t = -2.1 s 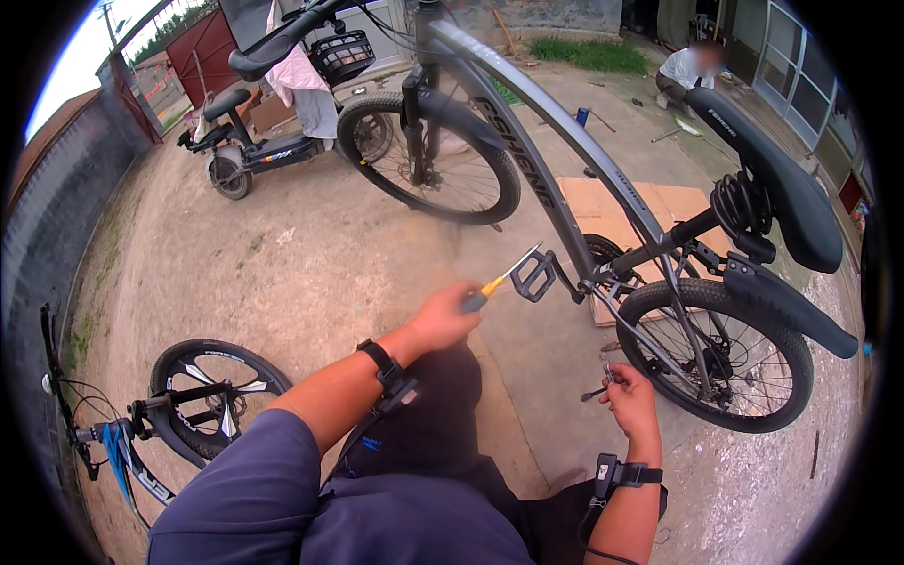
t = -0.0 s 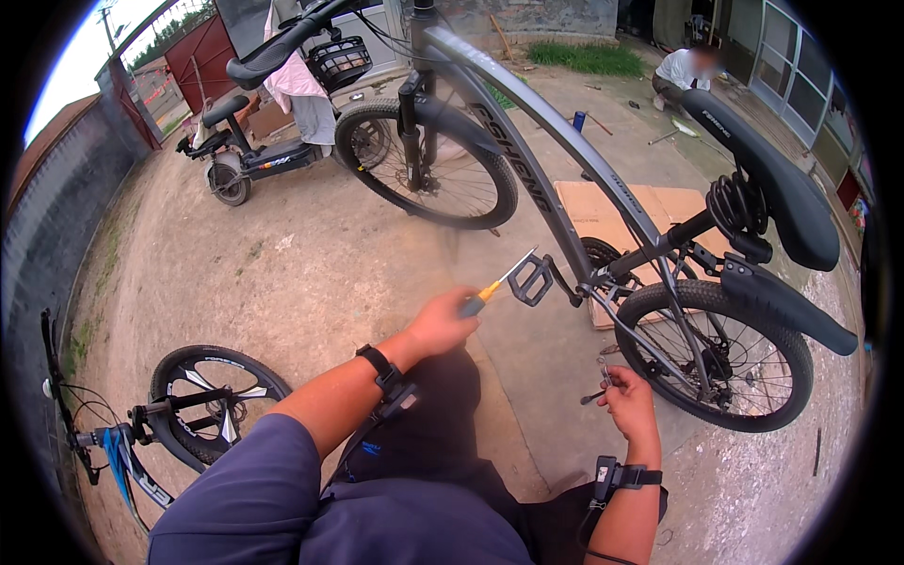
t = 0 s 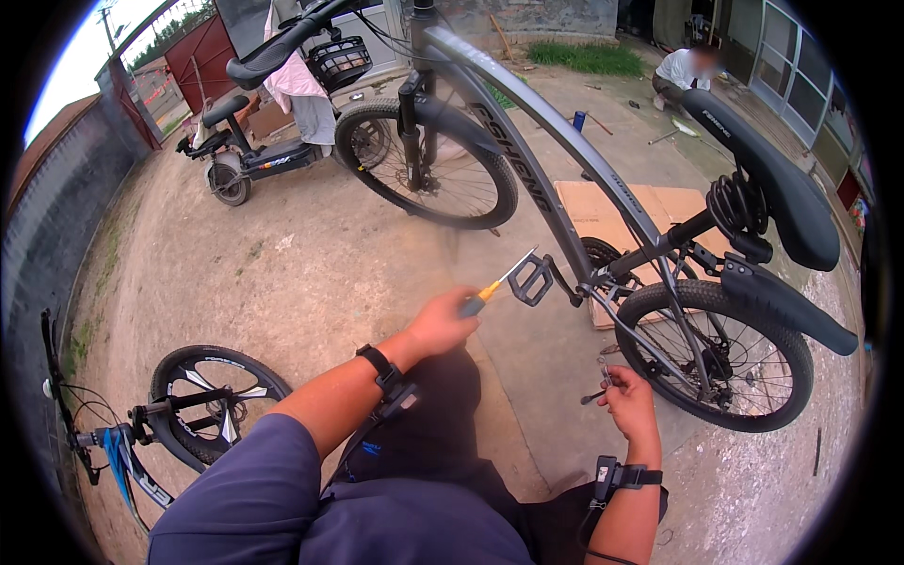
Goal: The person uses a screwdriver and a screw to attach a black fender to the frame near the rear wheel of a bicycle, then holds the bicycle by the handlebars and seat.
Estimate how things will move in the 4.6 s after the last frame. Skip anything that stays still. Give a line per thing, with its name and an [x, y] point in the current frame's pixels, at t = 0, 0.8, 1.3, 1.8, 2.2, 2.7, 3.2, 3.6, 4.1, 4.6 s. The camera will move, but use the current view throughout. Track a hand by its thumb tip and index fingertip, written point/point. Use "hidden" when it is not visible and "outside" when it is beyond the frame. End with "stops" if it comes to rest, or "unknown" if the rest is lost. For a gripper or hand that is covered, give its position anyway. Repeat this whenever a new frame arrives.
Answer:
screwdriver with green and yellow handle: [494, 287] [493, 285] [491, 283] [495, 282] [497, 285] [501, 285] [501, 284] [516, 284] [565, 279] [669, 347]
small metal wrench: [606, 380] [607, 379] [606, 379] [607, 371] [605, 371] [606, 366] [608, 367] [618, 361] [630, 341] [764, 347]
left hand: [479, 322]/[476, 295] [477, 317]/[475, 291] [476, 318]/[474, 292] [483, 315]/[481, 290] [490, 315]/[486, 292] [492, 315]/[487, 292] [491, 315]/[486, 293] [504, 314]/[501, 292] [556, 300]/[556, 279] [679, 363]/[660, 355]
right hand: [609, 391]/[604, 370] [609, 390]/[604, 371] [609, 388]/[604, 369] [608, 383]/[604, 365] [610, 382]/[606, 363] [606, 373]/[605, 363] [607, 369]/[607, 364] [616, 365]/[612, 364] [632, 348]/[628, 350] [765, 346]/[757, 348]

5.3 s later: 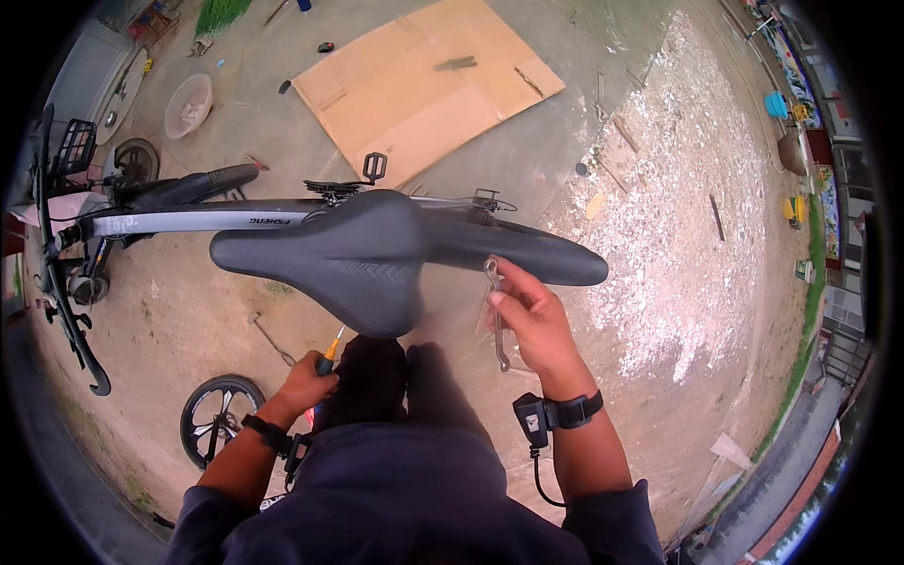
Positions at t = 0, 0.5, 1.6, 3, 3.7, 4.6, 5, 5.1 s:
screwdriver with green and yellow handle: [333, 347] [308, 327] hidden hidden [335, 322] [352, 308] stops
small metal wrench: [497, 314] [430, 150] [358, 198] [354, 210] hidden hidden hidden hidden
left hand: [334, 376]/[326, 364] [319, 350]/[313, 345] [365, 345]/[364, 340] [364, 324]/[358, 318] [342, 347]/[339, 336] [351, 329]/[358, 318] stops
right hand: [494, 296]/[492, 262] [441, 148]/[429, 148] [365, 191]/[355, 197] [356, 205]/[351, 209] unknown

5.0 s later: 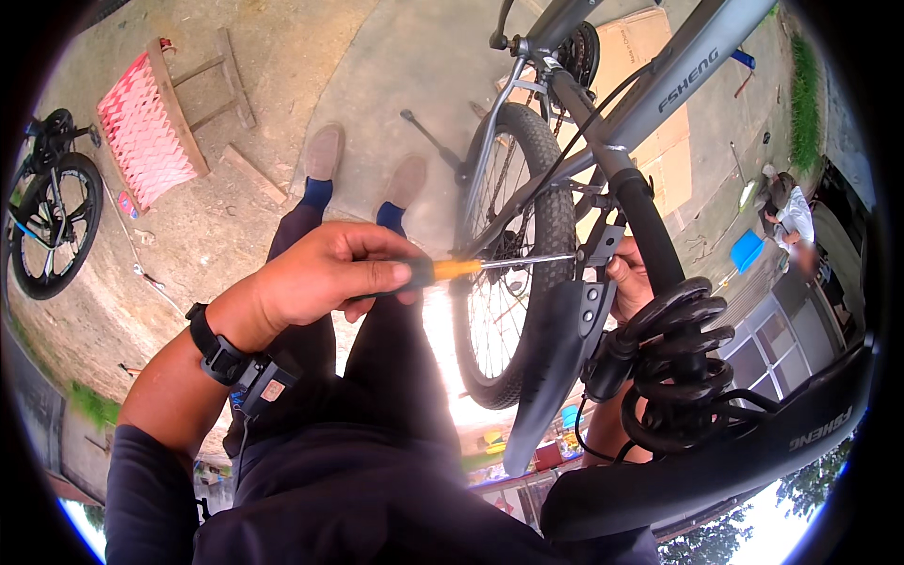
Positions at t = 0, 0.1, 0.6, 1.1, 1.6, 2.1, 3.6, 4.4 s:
screwdriver with green and yellow handle: [465, 267] [463, 266] [459, 267] [458, 263] [461, 261] [464, 261] [475, 244] [476, 237]
left hand: [408, 273]/[424, 264] [408, 271]/[422, 264] [405, 253]/[424, 268] [400, 243]/[418, 267] [408, 239]/[424, 264] [407, 241]/[424, 263] [414, 249]/[426, 235] [424, 258]/[434, 232]

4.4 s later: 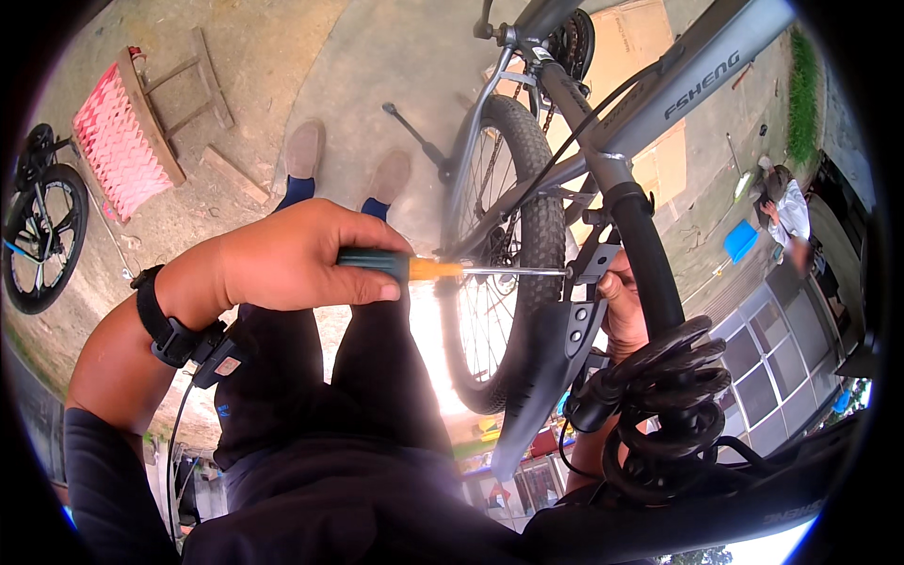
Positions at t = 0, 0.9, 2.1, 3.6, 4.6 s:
screwdriver with green and yellow handle: [449, 268] [462, 282] [460, 458] [310, 472] hidden
black rear fender: [540, 377] [540, 377] [540, 377] [524, 407] [556, 406]
left hand: [389, 298]/[403, 262] [390, 321]/[417, 261] [465, 484]/[457, 458] [325, 500]/[319, 488] unknown
right hand: [603, 277]/[592, 268] [604, 274]/[594, 260] [691, 419]/[691, 411] [466, 510]/[496, 507] [480, 501]/[542, 474]

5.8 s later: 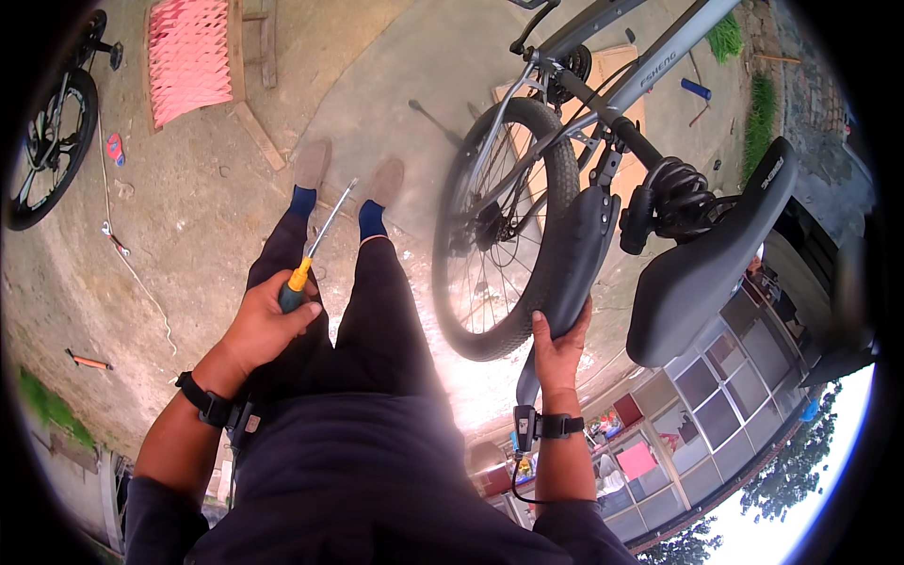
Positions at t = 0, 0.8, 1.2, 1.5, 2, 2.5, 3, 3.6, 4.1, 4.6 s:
screwdriver with green and yellow handle: [309, 258] [302, 249] [310, 245] [312, 241] [312, 235] [323, 237] [330, 236] [530, 333] [612, 379] [565, 301]
small metal wrench: hidden hidden hidden hidden hidden hidden hidden [538, 324] [609, 355] [660, 378]
black rear fender: [568, 282] [579, 284] [598, 283] [587, 277] [573, 271] [586, 276] [570, 273] [682, 380] stops
left hand: [318, 307]/[312, 294] [310, 302]/[305, 289] [318, 296]/[313, 285] [318, 293]/[313, 280] [319, 288]/[312, 276] [328, 288]/[322, 275] [333, 287]/[327, 275] [482, 365]/[488, 333] [592, 415]/[587, 391] [553, 341]/[546, 296]
right hand: [536, 314]/[585, 290] [555, 315]/[603, 280] [574, 324]/[616, 282] [560, 308]/[613, 270] [543, 301]/[595, 268] [556, 313]/[613, 274] [544, 290]/[597, 265] [547, 347]/[541, 327] [613, 385]/[606, 370] [672, 347]/[667, 329]

